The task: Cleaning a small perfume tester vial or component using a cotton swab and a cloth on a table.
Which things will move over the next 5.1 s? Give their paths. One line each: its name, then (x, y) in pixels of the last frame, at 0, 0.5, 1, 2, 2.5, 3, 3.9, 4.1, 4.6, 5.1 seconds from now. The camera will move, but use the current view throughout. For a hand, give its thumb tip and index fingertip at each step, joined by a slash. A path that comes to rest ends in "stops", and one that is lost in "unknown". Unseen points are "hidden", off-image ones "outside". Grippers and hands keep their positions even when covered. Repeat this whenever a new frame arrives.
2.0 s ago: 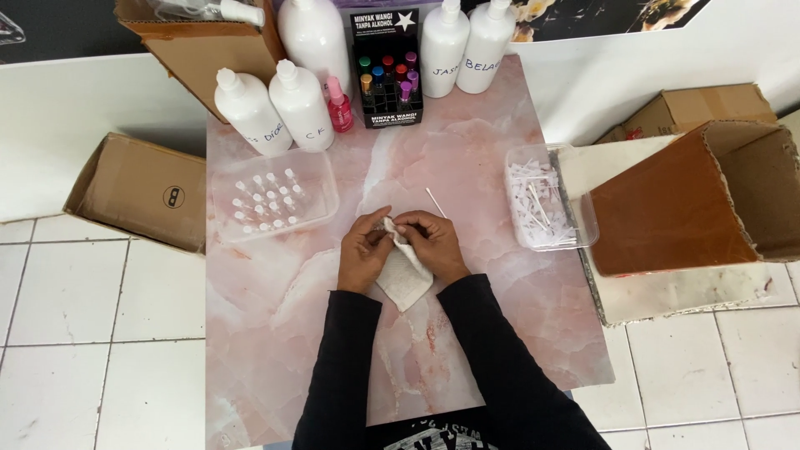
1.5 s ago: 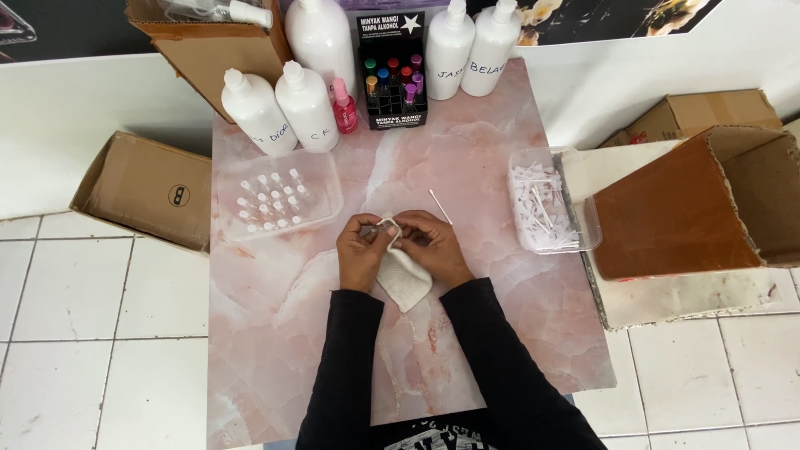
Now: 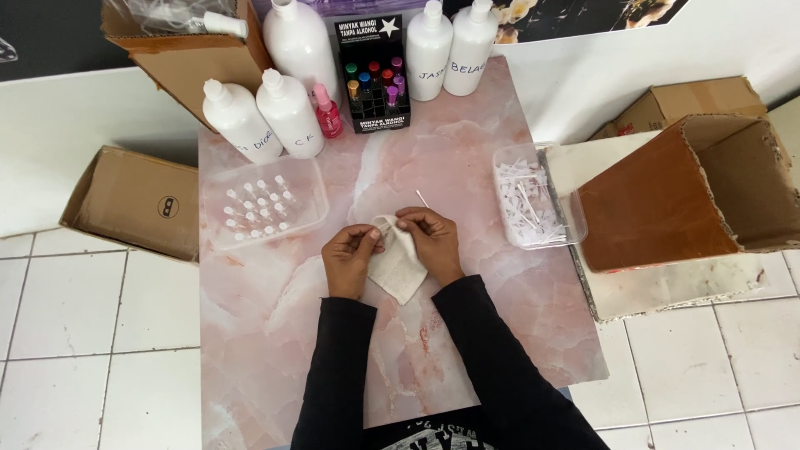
white cloth: (396, 264) (392, 264) (393, 269) (388, 273) (388, 267) (384, 273) (393, 259) (391, 256) (393, 252) (400, 245)
right hand: (398, 219)/(398, 217) (391, 226)/(392, 220) (386, 242)/(386, 226) (384, 245)/(380, 229) (389, 242)/(388, 217) (382, 243)/(381, 237) (398, 239)/(399, 216) (382, 255)/(380, 237) (393, 261)/(398, 244) (433, 252)/(431, 237)

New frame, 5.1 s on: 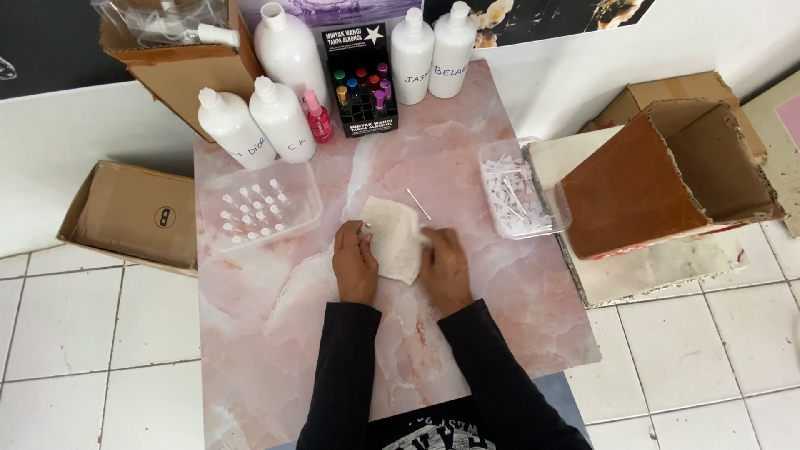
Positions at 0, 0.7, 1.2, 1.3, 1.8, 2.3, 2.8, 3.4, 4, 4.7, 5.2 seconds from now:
cotton swab: (419, 204) (428, 175) (427, 206) (410, 221) (405, 224) (402, 226) (395, 231) (395, 230) (393, 228) (394, 235) (393, 238)
small clear glass vial: (365, 228) (380, 218) (373, 222) (373, 225) (371, 229) (371, 232) (373, 237) (372, 237) (371, 233) (375, 236) (380, 237)
left hand: (363, 234)/(360, 222) (379, 223)/(374, 210) (378, 225)/(373, 213) (381, 230)/(370, 215) (384, 232)/(377, 221) (383, 234)/(377, 222) (386, 238)/(385, 222) (385, 237)/(381, 224) (384, 239)/(379, 223) (381, 238)/(381, 226) (384, 238)/(379, 231)
right hand: (425, 244)/(422, 231) (438, 180)/(442, 179) (427, 201)/(424, 204) (423, 217)/(418, 221) (422, 218)/(416, 222) (419, 221)/(415, 224) (416, 226)/(405, 227) (417, 222)/(409, 223) (412, 227)/(402, 227) (407, 232)/(401, 234) (401, 234)/(395, 236)

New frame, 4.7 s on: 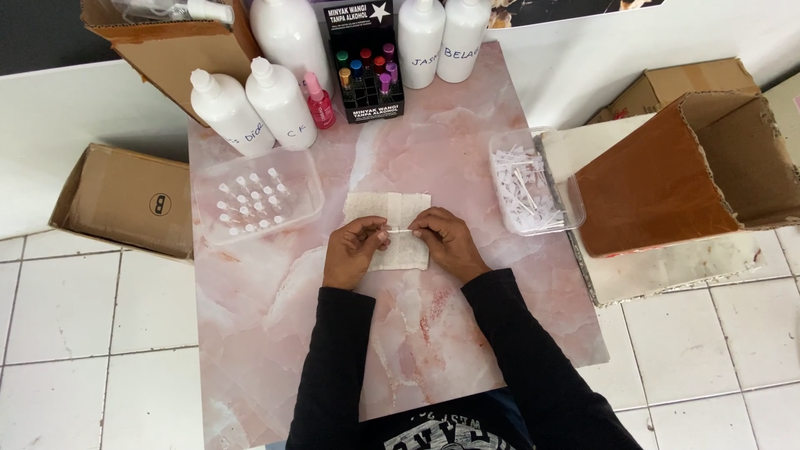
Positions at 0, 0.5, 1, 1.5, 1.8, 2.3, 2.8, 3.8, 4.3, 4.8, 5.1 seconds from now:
left hand: (386, 234)/(386, 221) (389, 234)/(385, 226) (383, 232)/(379, 217) (388, 222)/(391, 242) (386, 232)/(384, 206) (385, 222)/(391, 230) (389, 233)/(394, 222) (381, 230)/(389, 224) (384, 219)/(397, 232) (380, 232)/(385, 222) (390, 224)/(394, 241)

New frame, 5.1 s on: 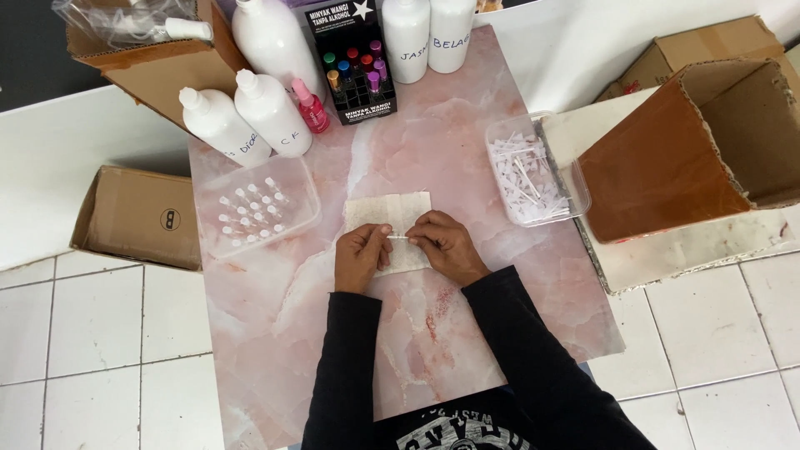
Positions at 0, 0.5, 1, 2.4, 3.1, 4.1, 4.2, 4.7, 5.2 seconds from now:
cotton swab: (398, 238) (397, 233) (397, 232) (400, 235) (398, 234) (398, 234) (399, 235) (396, 232) (417, 201)
small clear glass vial: (388, 236) (381, 230) (387, 232) (389, 232) (379, 233) (382, 232) (385, 232) (375, 231) (371, 225)
left hand: (388, 224)/(394, 241) (383, 235)/(385, 221) (390, 237)/(383, 212) (385, 229)/(389, 225) (381, 238)/(382, 224) (381, 227)/(387, 225) (382, 226)/(389, 229) (376, 232)/(377, 223) (377, 233)/(368, 218)
right hand: (409, 234)/(403, 236) (411, 231)/(405, 233) (411, 232)/(403, 234) (411, 233)/(404, 234) (411, 233)/(405, 235) (411, 233)/(404, 235) (411, 233)/(404, 235) (410, 232)/(404, 233) (416, 214)/(411, 211)

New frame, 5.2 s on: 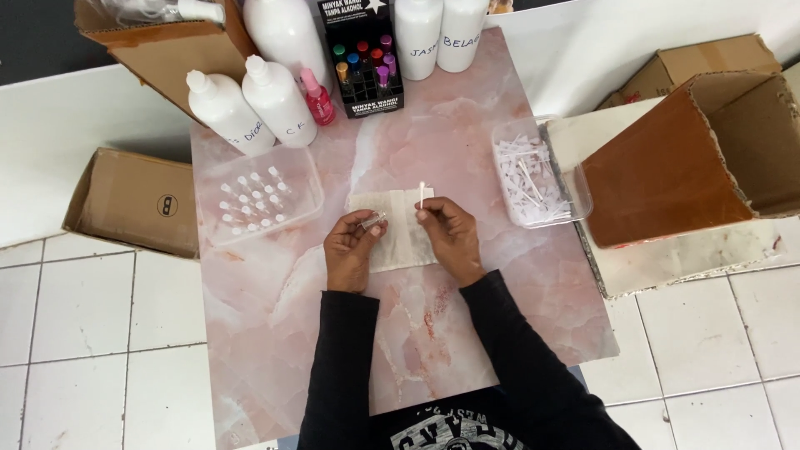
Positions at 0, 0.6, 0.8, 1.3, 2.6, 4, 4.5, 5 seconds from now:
cotton swab: (421, 198) (411, 216) (400, 219) (387, 222) (385, 226) (393, 231) stops
left hand: (379, 228)/(370, 213) (391, 234)/(381, 218) (389, 233)/(379, 217) (381, 229)/(375, 214) (363, 226)/(367, 217) (371, 227)/(376, 222) (364, 225)/(375, 208) (373, 230)/(379, 220)
right hand: (420, 211)/(415, 207) (398, 220)/(400, 217) (390, 234)/(395, 205) (406, 224)/(400, 217) (405, 228)/(398, 224) (413, 231)/(404, 227) stops

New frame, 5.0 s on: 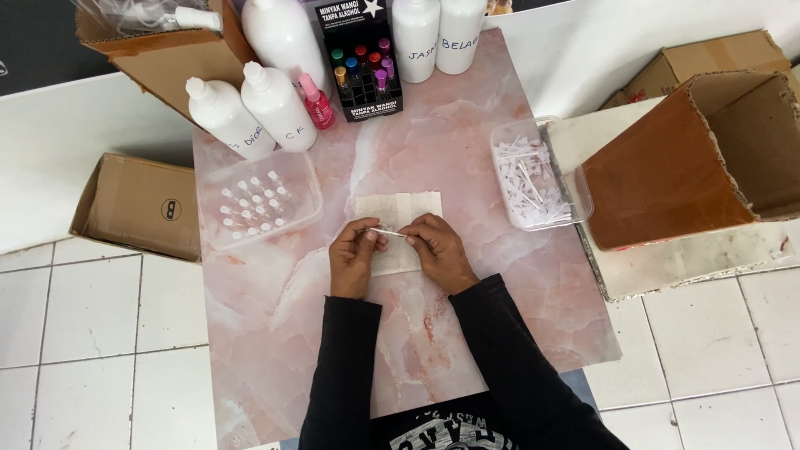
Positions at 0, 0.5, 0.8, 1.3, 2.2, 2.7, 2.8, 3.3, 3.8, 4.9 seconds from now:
left hand: (373, 231)/(378, 221) (379, 220)/(388, 232) (372, 231)/(372, 209) (367, 224)/(377, 222) (374, 232)/(379, 222) (376, 223)/(388, 227) (374, 231)/(372, 206) (376, 227)/(383, 224) (386, 240)/(381, 216) (386, 240)/(385, 221)

